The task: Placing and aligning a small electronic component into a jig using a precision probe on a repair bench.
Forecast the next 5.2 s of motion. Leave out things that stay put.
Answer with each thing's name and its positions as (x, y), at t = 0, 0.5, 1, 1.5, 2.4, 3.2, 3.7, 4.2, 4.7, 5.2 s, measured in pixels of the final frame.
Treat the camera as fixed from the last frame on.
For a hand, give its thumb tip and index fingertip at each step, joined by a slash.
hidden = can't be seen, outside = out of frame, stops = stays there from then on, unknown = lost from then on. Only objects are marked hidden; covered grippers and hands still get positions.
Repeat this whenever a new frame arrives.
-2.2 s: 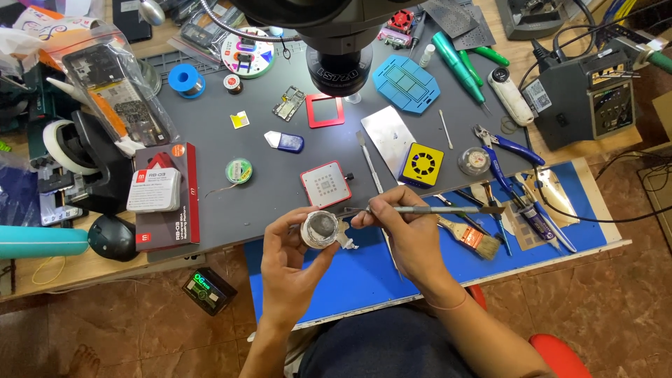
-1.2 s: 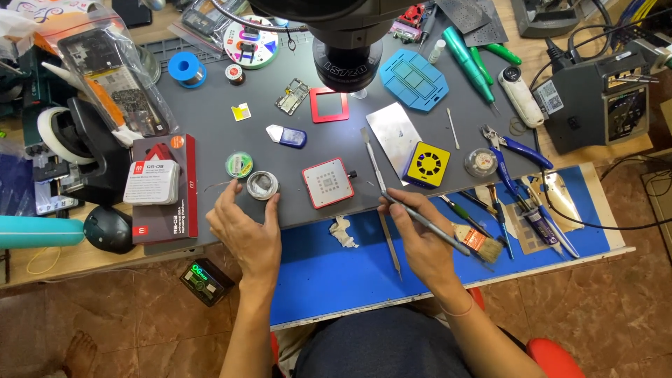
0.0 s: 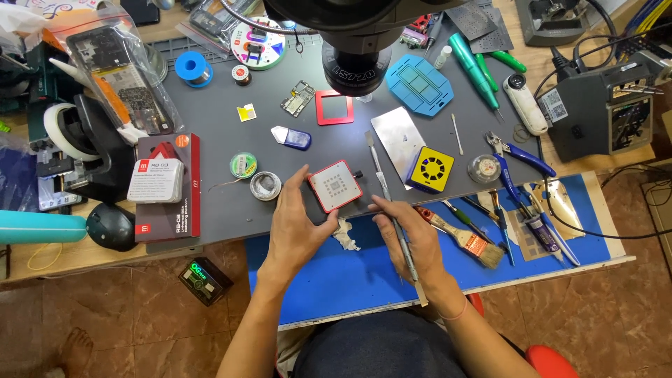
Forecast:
double-ended metal spatula with grey handle: (403, 242) (405, 243) (405, 242) (404, 241) (412, 225) (412, 231) (417, 233) (426, 230) (426, 243) (439, 256)
red square reballing jig with metal stencil: (335, 186) (335, 186) (335, 186) (336, 186) (334, 200) (344, 210) (346, 209) (341, 200) (336, 200) (334, 214)
left hand: (332, 214)/(304, 164) (333, 215)/(305, 167) (330, 217)/(301, 168) (332, 216)/(305, 161) (355, 227)/(294, 168) (369, 234)/(306, 188) (373, 235)/(307, 187) (351, 225)/(305, 184) (318, 214)/(309, 182) (296, 219)/(335, 186)
right hand: (380, 216)/(373, 196) (381, 218)/(374, 198) (382, 217)/(375, 198) (383, 217)/(376, 198) (376, 219)/(383, 186) (373, 234)/(383, 183) (381, 234)/(388, 182) (387, 234)/(404, 179) (386, 241)/(405, 184) (397, 245)/(425, 192)

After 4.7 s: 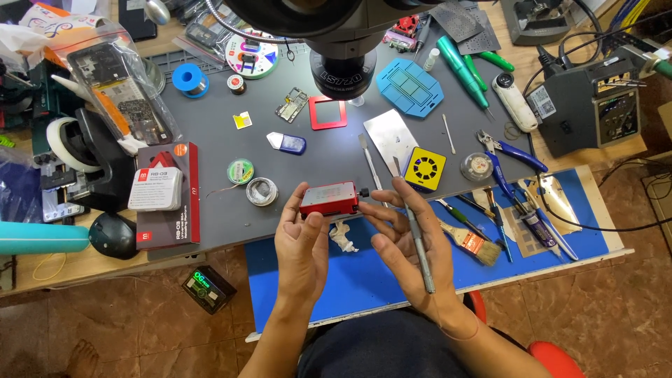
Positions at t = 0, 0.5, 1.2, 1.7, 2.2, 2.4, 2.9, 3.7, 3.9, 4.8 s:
double-ended metal spatula with grey handle: (417, 238) (429, 251) (436, 249) (410, 243) (414, 246) (413, 249) (400, 250) (441, 223) (441, 213) (424, 213)
red square reballing jig with metal stencil: (330, 201) (326, 214) (325, 219) (356, 255) (357, 260) (360, 261) (359, 255) (333, 196) (332, 194) (331, 190)
left hand: (312, 215)/(304, 185) (290, 220)/(329, 188) (299, 242)/(287, 180) (360, 290)/(298, 214) (361, 298)/(304, 213) (355, 298)/(312, 218) (358, 286)/(323, 217) (338, 221)/(303, 181) (337, 218)/(306, 183) (290, 209)/(298, 203)
right hand: (378, 238)/(395, 182) (388, 241)/(413, 189) (395, 242)/(420, 186) (363, 286)/(368, 197) (375, 292)/(374, 201) (380, 296)/(368, 211) (380, 285)/(357, 213) (408, 205)/(393, 176) (409, 198)/(390, 187) (398, 201)/(384, 195)

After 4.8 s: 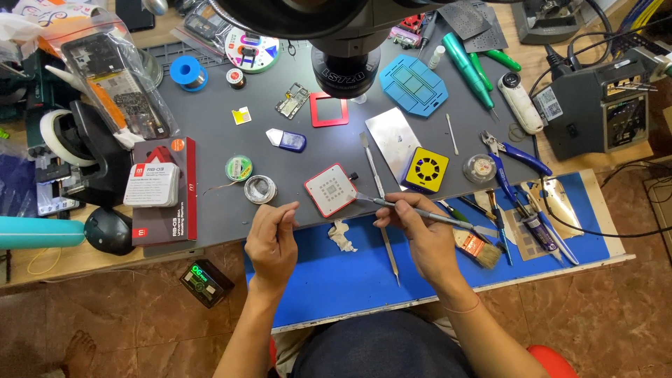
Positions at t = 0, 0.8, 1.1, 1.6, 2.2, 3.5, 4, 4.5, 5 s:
double-ended metal spatula with grey handle: (425, 214) (426, 215) (423, 216) (420, 217) (393, 230) (388, 228) (400, 223) (395, 225) (398, 208)
left hand: (289, 208)/(297, 202) (305, 203)/(305, 197) (330, 231)/(324, 209) (334, 229)/(328, 199) (333, 228)/(326, 200) (329, 216)/(320, 191) (349, 210)/(321, 157) (341, 221)/(311, 164) (340, 212)/(315, 171)
right hand: (400, 202)/(385, 195) (399, 203)/(386, 195) (394, 202)/(383, 194) (389, 204)/(379, 197) (368, 215)/(358, 199) (370, 208)/(363, 194) (374, 207)/(367, 193) (371, 203)/(360, 193) (371, 210)/(372, 185)

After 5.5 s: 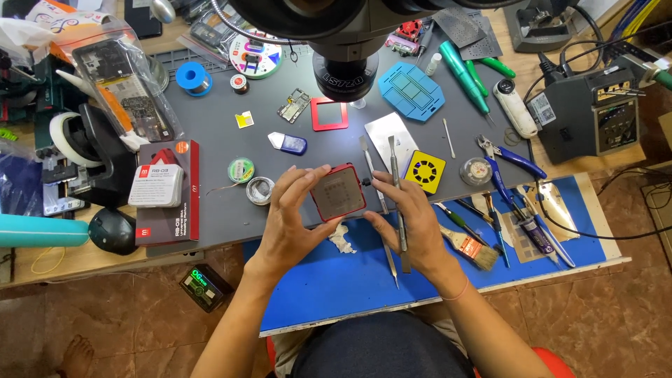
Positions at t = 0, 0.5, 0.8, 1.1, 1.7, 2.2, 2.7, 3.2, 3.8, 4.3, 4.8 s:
double-ended metal spatula with grey handle: (399, 205) (395, 193) (395, 194) (396, 192) (394, 191) (401, 183) (430, 195) (429, 201) (397, 205) (407, 204) (361, 199)
red square reballing jig with metal stencil: (337, 193) (341, 197) (342, 198) (343, 200) (346, 202) (347, 205) (339, 203) (333, 202) (340, 217) (354, 209) (384, 210)
left hand: (341, 214)/(313, 175) (344, 217)/(324, 182) (346, 219)/(325, 184) (347, 221)/(329, 187) (349, 223)/(330, 189) (350, 225)/(330, 190) (349, 235)/(303, 175) (336, 230)/(302, 175) (346, 252)/(310, 185) (298, 205)/(323, 187) (340, 247)/(338, 224)
right hand: (368, 209)/(373, 181) (359, 200)/(375, 161) (358, 200)/(375, 160) (358, 202)/(375, 160) (355, 202)/(371, 158) (369, 184)/(382, 149) (411, 184)/(399, 169) (409, 189)/(398, 176) (354, 239)/(364, 176) (382, 209)/(378, 175) (423, 198)/(358, 182)

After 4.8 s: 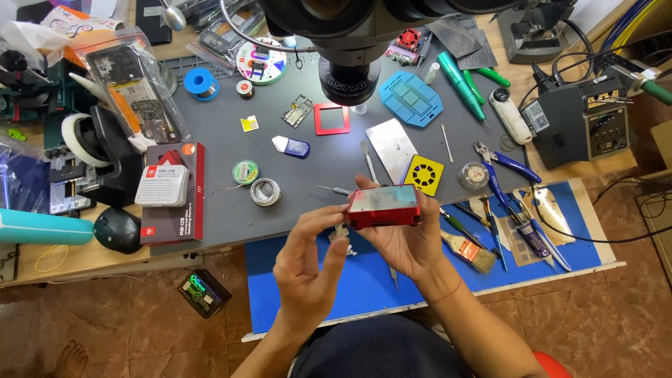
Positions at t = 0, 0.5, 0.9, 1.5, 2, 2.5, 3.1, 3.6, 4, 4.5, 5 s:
double-ended metal spatula with grey handle: (362, 196) (352, 198) (351, 197) (350, 196) (351, 196) (351, 196) (351, 196) (351, 196) (357, 191) (402, 214) (399, 212)
red square reballing jig with metal stencil: (384, 207) (399, 210) (400, 213) (400, 214) (400, 213) (399, 214) (397, 214) (396, 215) (383, 217) (350, 233) (343, 222)
left hand: (342, 239)/(341, 217) (365, 254)/(362, 234) (367, 257)/(362, 237) (368, 260)/(363, 238) (368, 259)/(363, 239) (367, 259)/(363, 237) (365, 261)/(363, 242) (365, 264)/(361, 244) (353, 263)/(329, 224) (363, 258)/(323, 185) (354, 250)/(326, 178)
right hand: (422, 195)/(360, 181) (437, 202)/(359, 182) (438, 203)/(359, 182) (438, 203)/(358, 182) (438, 203)/(359, 181) (435, 202)/(360, 182) (431, 200)/(358, 182) (430, 200)/(359, 183) (424, 206)/(363, 180) (374, 249)/(369, 182) (360, 249)/(366, 175)

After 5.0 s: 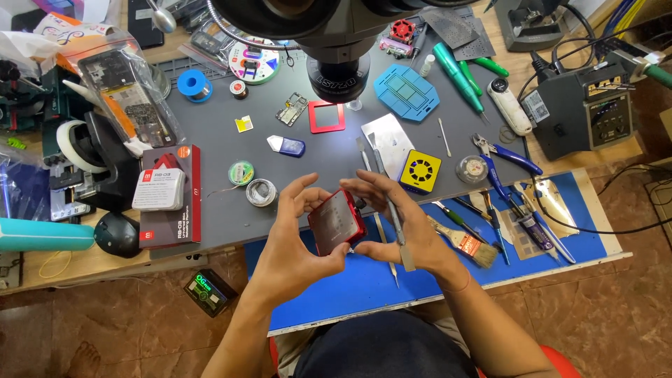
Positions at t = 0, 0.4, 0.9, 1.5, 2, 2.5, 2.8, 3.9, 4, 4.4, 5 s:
double-ended metal spatula with grey handle: (393, 211) (439, 206) (435, 201) (419, 202) (405, 209) (405, 209) (397, 209) (364, 218) (364, 219) (360, 223) (361, 231)
red square reballing jig with metal stencil: (336, 223) (327, 187) stops
left hand: (349, 250)/(318, 178) (338, 213)/(314, 155) (343, 205)/(323, 152) (327, 204)/(325, 189) (313, 201)/(315, 191) (325, 208)/(324, 190) (329, 217)/(327, 194) stops
right hand: (354, 249)/(358, 174) (442, 197)/(411, 162) (422, 192)/(407, 171) (413, 195)/(395, 184) (388, 200)/(374, 192) (386, 198)/(372, 189) (379, 199)/(366, 191) (349, 209)/(340, 196) (348, 209)/(339, 196) (344, 213)/(337, 201) (344, 217)/(339, 207)

